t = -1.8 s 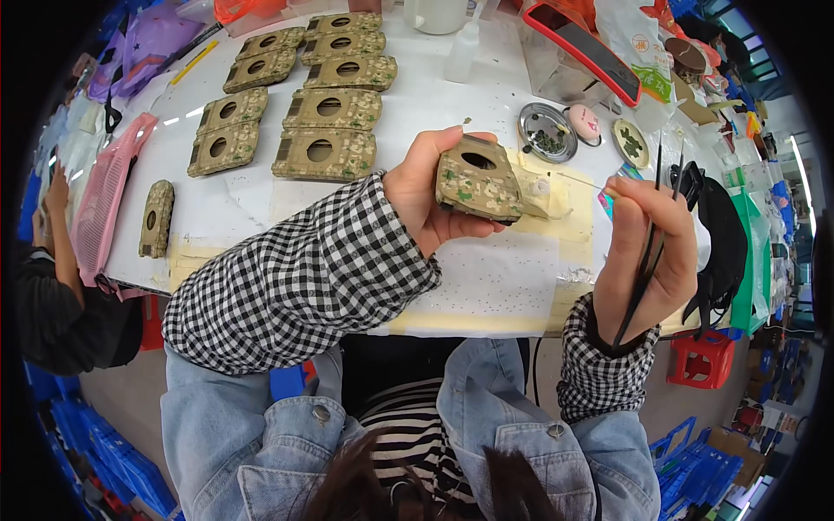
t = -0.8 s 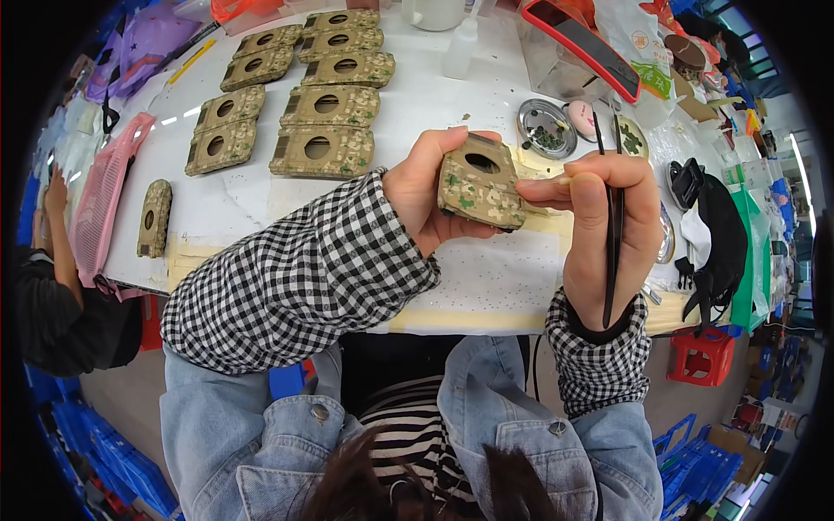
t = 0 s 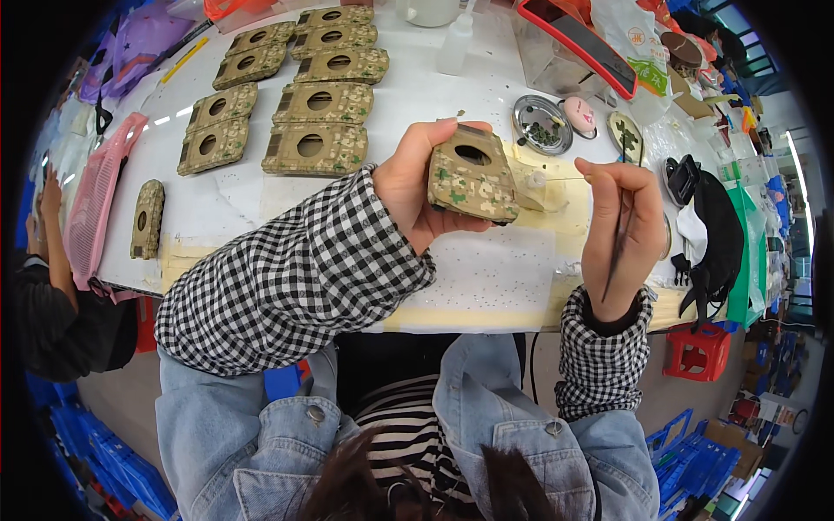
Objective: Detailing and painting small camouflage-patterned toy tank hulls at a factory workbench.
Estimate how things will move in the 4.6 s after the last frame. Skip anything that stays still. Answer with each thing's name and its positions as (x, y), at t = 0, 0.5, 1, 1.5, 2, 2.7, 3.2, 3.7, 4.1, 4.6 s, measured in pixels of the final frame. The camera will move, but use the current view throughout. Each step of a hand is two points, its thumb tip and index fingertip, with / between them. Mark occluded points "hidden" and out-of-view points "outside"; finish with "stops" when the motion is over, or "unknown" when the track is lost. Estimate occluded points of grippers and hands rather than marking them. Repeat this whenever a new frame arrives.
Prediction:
black tweezers: (620, 221) (621, 248) (575, 256) (567, 253) (567, 251) (571, 249) (598, 241) (621, 220) (614, 217) (613, 218)
thin glue applicator needle: (567, 178) (546, 184) (546, 184) (546, 184) (546, 184) (546, 184) (546, 184) hidden hidden hidden
right hand: (595, 173)/(601, 176) (610, 234)/(606, 179) (548, 264)/(547, 254) (540, 257)/(540, 256) (540, 255)/(541, 257) (547, 249)/(547, 252) (587, 232)/(581, 238) (587, 208)/(590, 196) (584, 201)/(580, 195) (572, 207)/(581, 191)

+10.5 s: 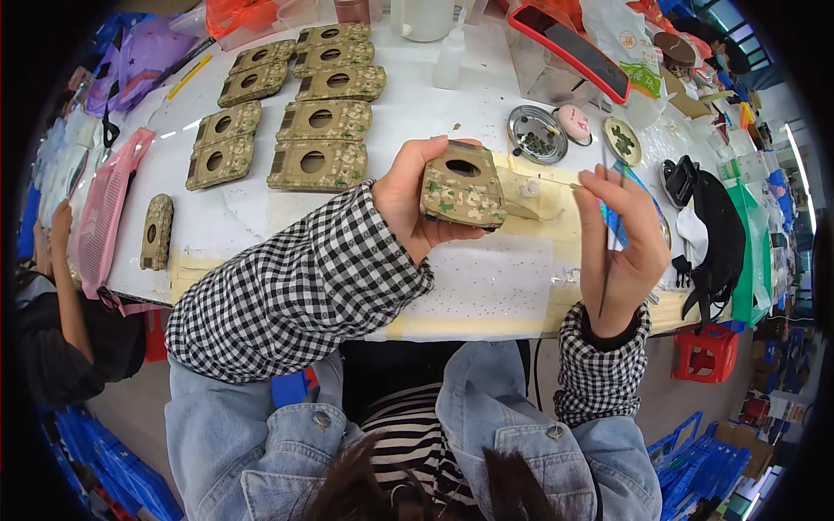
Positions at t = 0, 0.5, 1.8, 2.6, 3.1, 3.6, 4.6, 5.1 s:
camouflage toy tank hull: (463, 186) (464, 191) (450, 169) (461, 153) (467, 154) (473, 155) stops
black tweezers: (606, 234) (599, 224) (582, 215) (519, 269) stops
thin glue applicator needle: (558, 184) (535, 190) (542, 177) (538, 195) stops
left hand: (433, 135)/(480, 147) (442, 138)/(488, 154) (417, 119)/(464, 131) (420, 103)/(469, 120) unknown
right hand: (579, 195)/(589, 183) (568, 181)/(558, 173) (561, 183)/(572, 173) (484, 275)/(487, 270) (478, 274)/(482, 270) stops

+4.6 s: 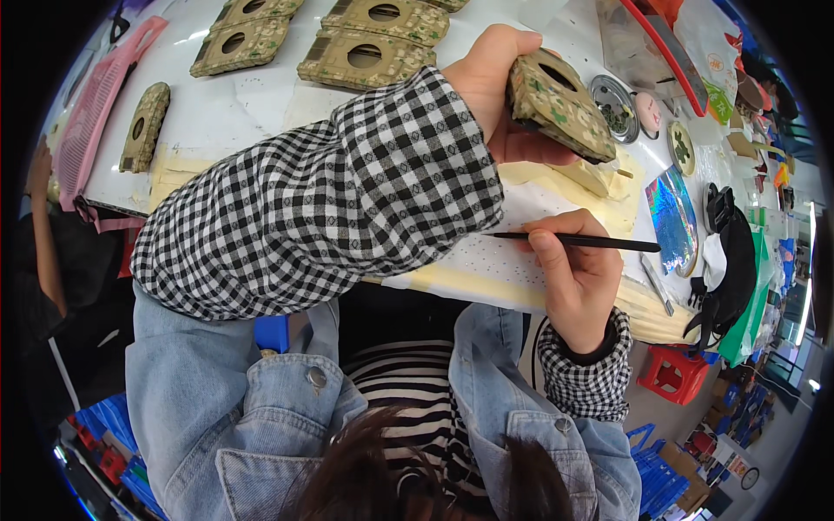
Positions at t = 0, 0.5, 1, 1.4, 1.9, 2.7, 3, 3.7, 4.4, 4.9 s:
camouflage toy tank hull: (559, 106) (559, 106) (559, 105) (560, 105) (561, 106) (562, 107) (557, 99) (541, 145) stops
black tweezers: (573, 240) (573, 240) (572, 240) (576, 239) (572, 239) (577, 241) (597, 244) (721, 228) (712, 226) (711, 227)
right hand: (532, 234)/(534, 231) (531, 234)/(534, 231) (532, 234)/(533, 232) (535, 233)/(536, 232) (532, 234)/(533, 233) (537, 235)/(540, 232) (570, 232)/(568, 230) (682, 202)/(673, 190) (667, 202)/(656, 187) (660, 205)/(657, 186)

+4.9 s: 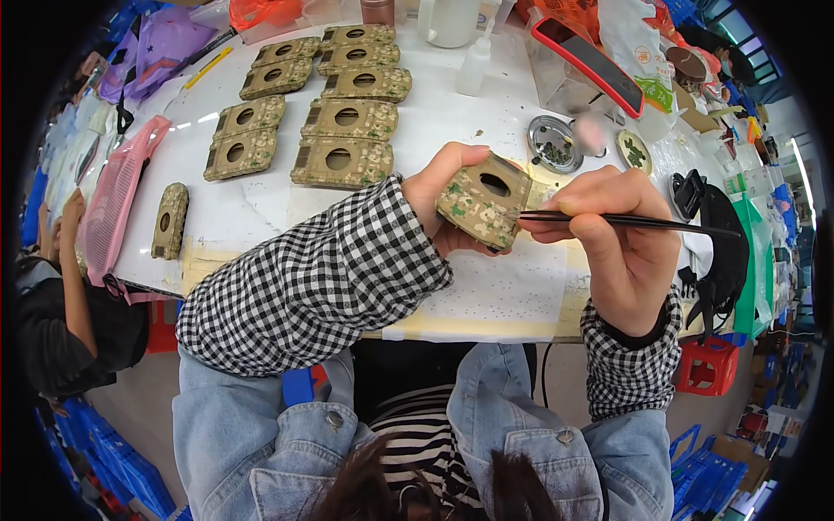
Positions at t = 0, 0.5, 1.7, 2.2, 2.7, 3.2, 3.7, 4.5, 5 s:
camouflage toy tank hull: (485, 202) (483, 201) (483, 201) (483, 202) (482, 200) (477, 181) stops
black tweezers: (623, 220) (621, 222) (618, 222) (617, 224) (620, 224) (606, 244) (601, 242) stops
left hand: (479, 142)/(522, 179) (478, 142)/(523, 181) (476, 143)/(519, 181) (475, 144)/(519, 181) (473, 143)/(516, 183) (452, 132)/(496, 159) (455, 130)/(496, 157) (458, 131)/(498, 164) (456, 131)/(499, 165)
right hand: (569, 221)/(567, 206) (576, 220)/(570, 205) (576, 219)/(569, 204) (574, 222)/(567, 207) (570, 223)/(572, 203) (538, 232)/(560, 204) stops

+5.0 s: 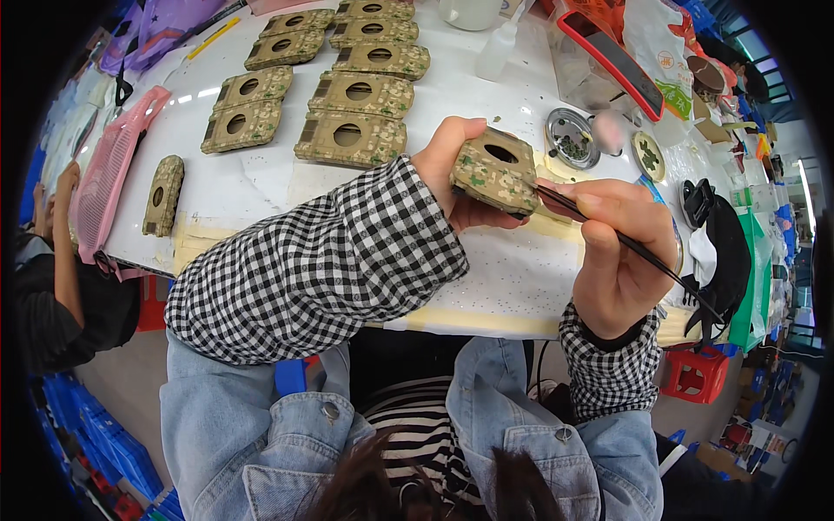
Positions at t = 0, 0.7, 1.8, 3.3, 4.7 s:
black tweezers: (629, 242) (629, 245) (629, 243) (631, 239) (721, 266)
right hand: (565, 223)/(584, 203) (565, 222)/(581, 204) (566, 221)/(586, 203) (569, 221)/(588, 200) (720, 256)/(701, 206)

